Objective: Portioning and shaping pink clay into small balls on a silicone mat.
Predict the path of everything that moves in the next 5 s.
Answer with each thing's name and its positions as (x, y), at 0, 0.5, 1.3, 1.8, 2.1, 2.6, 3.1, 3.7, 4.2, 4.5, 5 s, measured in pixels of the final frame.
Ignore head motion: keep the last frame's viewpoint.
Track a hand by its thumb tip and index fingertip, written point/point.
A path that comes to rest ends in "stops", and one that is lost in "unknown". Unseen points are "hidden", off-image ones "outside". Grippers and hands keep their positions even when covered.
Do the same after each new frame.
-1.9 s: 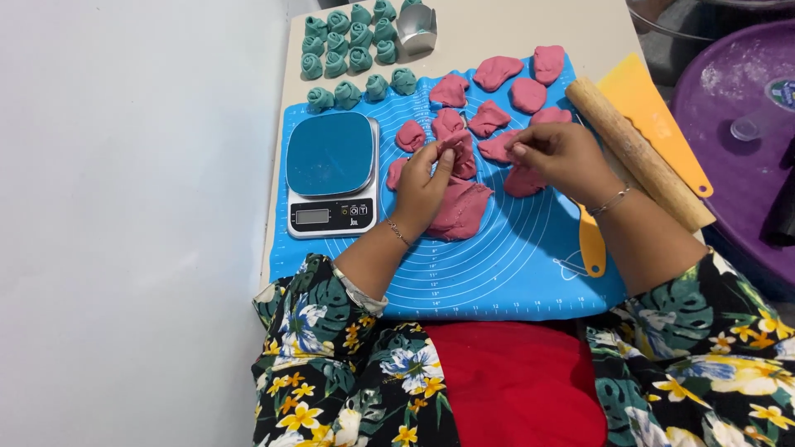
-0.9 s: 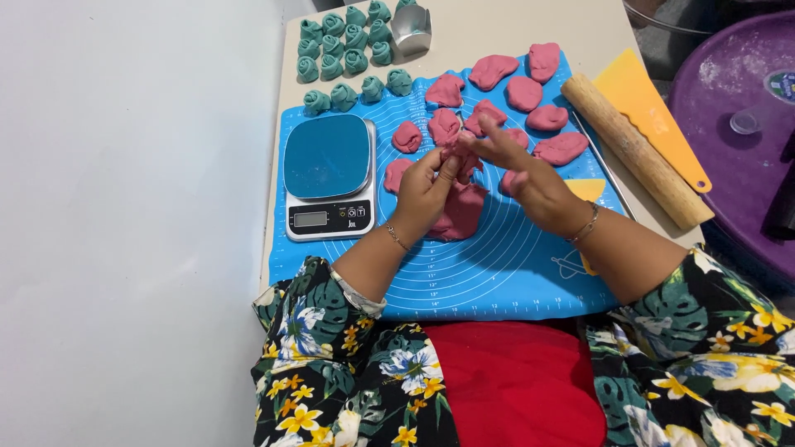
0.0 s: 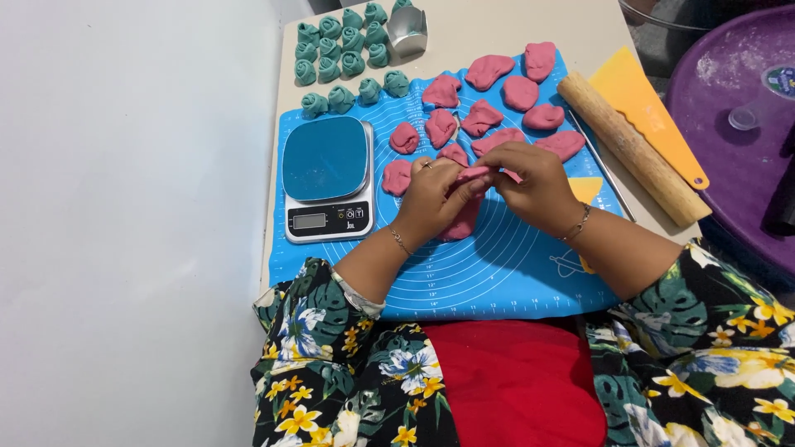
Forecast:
small pink clay piece: (475, 176) (476, 162) (446, 150) (455, 164) (454, 164) (454, 163) (464, 159) (452, 166) (478, 173) (479, 183) (523, 133)
left hand: (480, 185)/(467, 186) (472, 180)/(464, 176) (440, 154)/(449, 145) (450, 154)/(462, 150) (450, 157)/(461, 152) (447, 153)/(458, 149) (460, 158)/(481, 155) (445, 161)/(460, 158) (469, 181)/(470, 144) (471, 172)/(479, 161) (456, 162)/(453, 141)
right hand: (483, 169)/(475, 166) (491, 158)/(487, 139) (488, 149)/(478, 146) (476, 196)/(463, 190) (481, 196)/(467, 195) (500, 210)/(484, 217) (473, 177)/(467, 167) (485, 171)/(474, 127) (482, 168)/(477, 158) (490, 167)/(476, 162) (541, 113)/(526, 114)

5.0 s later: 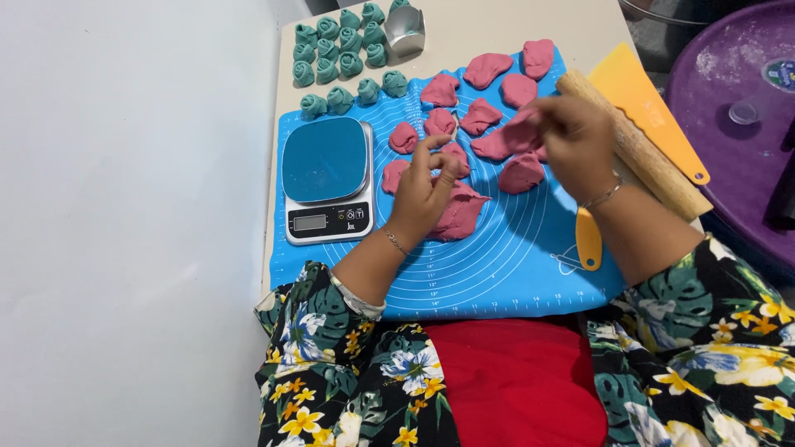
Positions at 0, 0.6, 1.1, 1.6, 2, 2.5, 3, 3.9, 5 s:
large pink clay lump: (457, 212) (457, 212) (457, 212) (457, 212) (457, 212) (442, 209) (428, 186) (457, 209) (428, 165)
small pink clay piece: (520, 132) (492, 163) (482, 179) (481, 170) stops
left hand: (453, 162)/(450, 142) (448, 160)/(450, 151) (445, 159)/(451, 154) (439, 157)/(449, 148) (437, 155)/(441, 161) (444, 178)/(428, 186) (452, 227)/(424, 178) (490, 284)/(473, 215) (458, 216)/(440, 182)
right hand: (538, 112)/(523, 113) (490, 153)/(482, 144) (493, 167)/(486, 163) (471, 196)/(461, 171) (462, 238)/(437, 184) (463, 230)/(440, 187) (468, 217)/(439, 178) (500, 137)/(484, 129) (451, 194)/(449, 177)

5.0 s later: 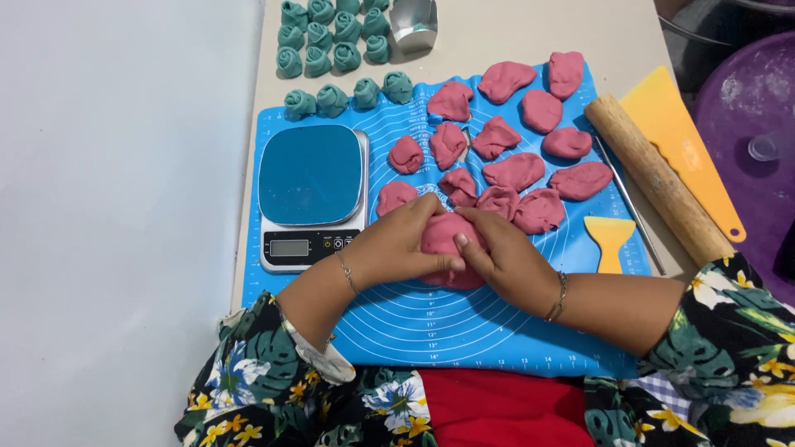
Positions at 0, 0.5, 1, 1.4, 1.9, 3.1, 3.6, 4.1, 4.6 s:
large pink clay lump: (452, 250) (449, 249) (445, 261) (427, 277) (402, 268) (358, 202) (416, 255) (398, 267) (393, 274)
small pink clay piece: hidden hidden hidden hidden hidden (444, 311) (473, 196) (462, 213) (443, 223)
left hand: (468, 270)/(446, 220) (471, 284)/(448, 216) (457, 280)/(460, 233) (440, 284)/(455, 252) (411, 268)/(430, 241) (338, 183)/(350, 170) (416, 230)/(426, 224) (402, 254)/(405, 239) (393, 270)/(404, 250)
right hand: (458, 237)/(455, 211) (437, 251)/(445, 212) (451, 260)/(452, 232) (456, 281)/(447, 254) (454, 290)/(441, 269) (453, 335)/(446, 323) (493, 204)/(470, 179) (485, 211)/(460, 209) (459, 235)/(434, 214)

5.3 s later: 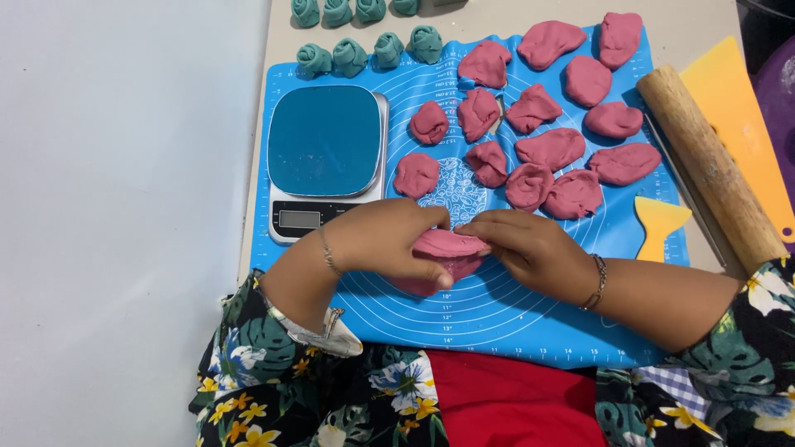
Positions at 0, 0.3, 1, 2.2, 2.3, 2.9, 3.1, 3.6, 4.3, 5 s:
large pink clay lump: (435, 261) (417, 265) (412, 269) (443, 275) stops
small pink clay piece: (478, 242) (472, 246) (505, 186) (489, 202) (484, 214) (495, 210) (502, 201) (503, 199) (513, 203) (504, 202)
left hand: (450, 280)/(453, 233) (427, 263)/(432, 246) (432, 265)/(434, 246) (471, 206)/(475, 186) (479, 214)/(485, 185) (479, 213)/(484, 205) (501, 216)/(503, 163) (491, 186)/(495, 191) (503, 212)/(506, 202) (492, 172)/(505, 184)
right hand: (481, 244)/(458, 227) (480, 249)/(456, 237) (519, 194)/(501, 172) (498, 219)/(484, 173) (498, 225)/(480, 182) (505, 217)/(485, 179) (505, 218)/(500, 178) (524, 205)/(505, 174) (525, 193)/(506, 186) (526, 185)/(491, 174)

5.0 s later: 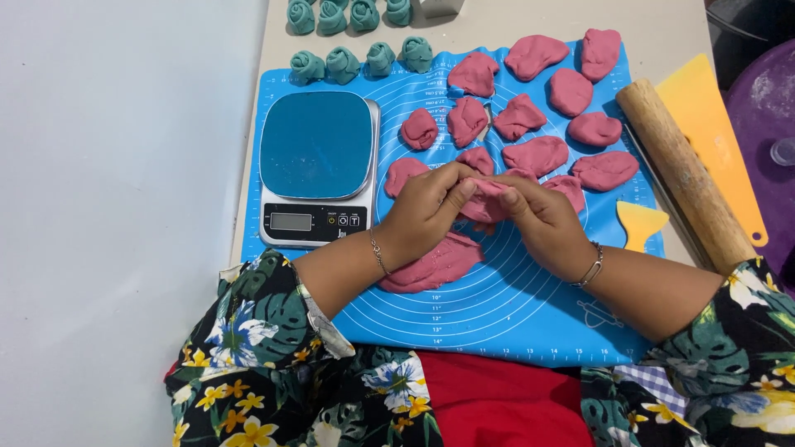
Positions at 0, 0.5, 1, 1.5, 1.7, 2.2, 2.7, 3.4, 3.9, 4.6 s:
large pink clay lump: (434, 262) (434, 262) (434, 262) (434, 262) (434, 262) (415, 268) (420, 264) (434, 266) (422, 264) (409, 269)
small pink clay piece: (486, 201) (520, 150) (459, 197) stops
left hand: (475, 173)/(488, 185) (428, 154)/(441, 130) (424, 154)/(428, 137) (418, 147)/(427, 134) (436, 162)/(449, 153) (462, 208)/(448, 199) (430, 264)/(420, 221) (453, 284)/(438, 244) (450, 282)/(431, 256) (433, 276)/(442, 260)
right hand: (508, 187)/(475, 175) (538, 178)/(539, 134) (508, 196)/(483, 158) (448, 292)/(422, 240) (444, 292)/(425, 226) (438, 284)/(438, 224) (445, 284)/(444, 227) (451, 279)/(432, 232) (456, 263)/(435, 235) (468, 284)/(445, 267)

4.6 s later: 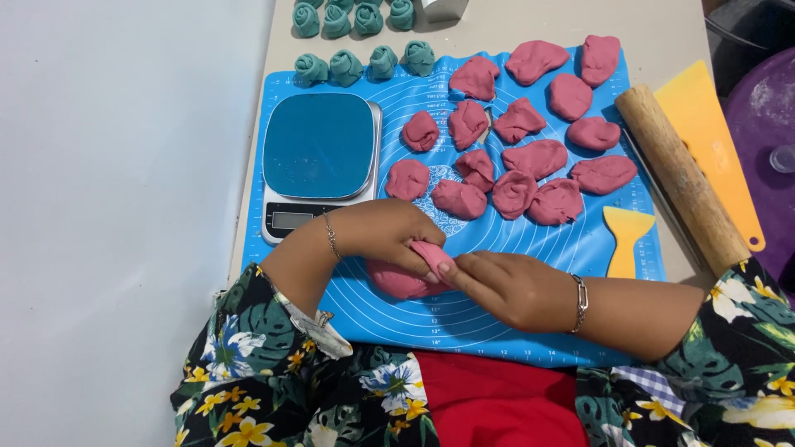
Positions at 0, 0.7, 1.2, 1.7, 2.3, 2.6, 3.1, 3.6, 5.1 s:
small pink clay scrap: hidden hidden hidden hidden hidden hidden hidden (452, 373) (515, 198)
left hand: (434, 278)/(442, 262) (435, 270)/(447, 250) (434, 270)/(443, 253) (433, 272)/(446, 255) (436, 265)/(444, 251) (431, 266)/(444, 251) (432, 258)/(427, 255) (436, 245)/(417, 240) (445, 221)/(449, 216)
right hand: (468, 287)/(445, 269) (449, 293)/(427, 259) (471, 289)/(442, 267) (479, 305)/(452, 289) (477, 280)/(446, 249) (474, 305)/(448, 280) (474, 326)/(447, 311) (464, 391)/(445, 381) (520, 195)/(490, 197)

